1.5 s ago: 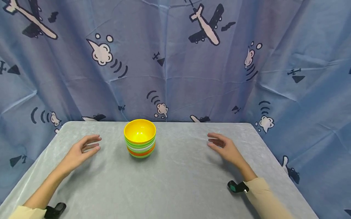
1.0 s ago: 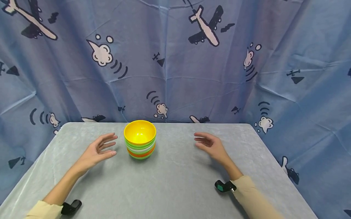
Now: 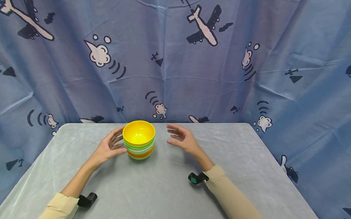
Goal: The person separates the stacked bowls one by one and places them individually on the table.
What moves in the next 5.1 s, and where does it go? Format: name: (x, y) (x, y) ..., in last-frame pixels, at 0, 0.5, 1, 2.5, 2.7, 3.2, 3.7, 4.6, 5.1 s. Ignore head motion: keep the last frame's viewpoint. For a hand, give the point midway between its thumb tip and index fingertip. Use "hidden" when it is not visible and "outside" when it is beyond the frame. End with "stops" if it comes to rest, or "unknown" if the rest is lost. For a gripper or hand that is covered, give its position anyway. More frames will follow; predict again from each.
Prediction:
yellow plastic bowl: (139, 133) (139, 133) (139, 133) (164, 119) (174, 123) (190, 131) (188, 133) (180, 130) (178, 131)
left hand: (132, 137) (137, 136) stops
right hand: (174, 133) (160, 131) (152, 131) (177, 119) (185, 123) (200, 130) (198, 132) (190, 130) (190, 130)

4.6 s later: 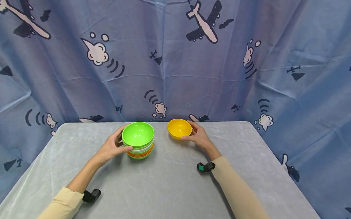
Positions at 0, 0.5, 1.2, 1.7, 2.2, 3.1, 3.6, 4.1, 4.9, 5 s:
right hand: (190, 129) (190, 129) (203, 125) (198, 128) (190, 128) (173, 130) (162, 131) (155, 132) (151, 133) (150, 133)

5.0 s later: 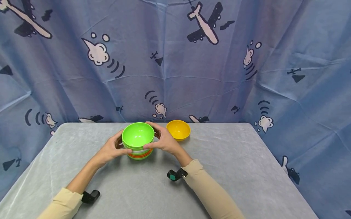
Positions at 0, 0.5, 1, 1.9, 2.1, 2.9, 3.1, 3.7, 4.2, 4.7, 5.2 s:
green plastic bowl: (138, 136) (139, 133) (148, 126) (191, 126) (196, 128) (208, 131) (208, 130) (204, 129) stops
right hand: (150, 134) (151, 132) (162, 125) (201, 127) (207, 129) (219, 131) (219, 130) (215, 129) (214, 130) (223, 126) (222, 129)

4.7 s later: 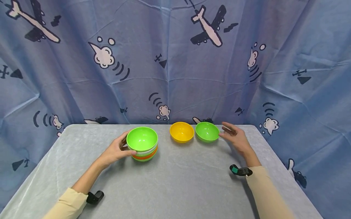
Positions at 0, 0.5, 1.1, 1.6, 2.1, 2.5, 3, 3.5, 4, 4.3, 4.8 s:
right hand: (226, 128) (225, 131) (223, 130) (212, 129) (194, 130) (181, 131) (168, 135) (159, 137) (155, 138) stops

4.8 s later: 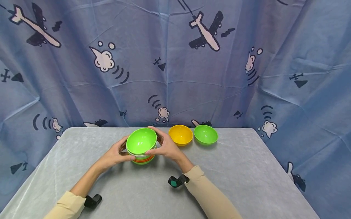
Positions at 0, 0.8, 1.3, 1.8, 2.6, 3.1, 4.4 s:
green plastic bowl: (141, 141) (159, 130) (179, 129) (194, 130) (215, 131) (227, 133) (232, 135)
right hand: (153, 139) (171, 128) (189, 129) (205, 130) (226, 132) (238, 134) (241, 136)

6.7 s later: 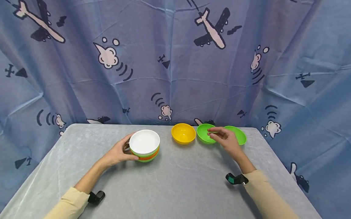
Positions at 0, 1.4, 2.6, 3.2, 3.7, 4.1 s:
white plastic bowl: (145, 142) (145, 142) (144, 142) (146, 138) (165, 129) (176, 129)
right hand: (215, 132) (178, 137) (156, 140) (158, 137) (175, 129) (186, 129)

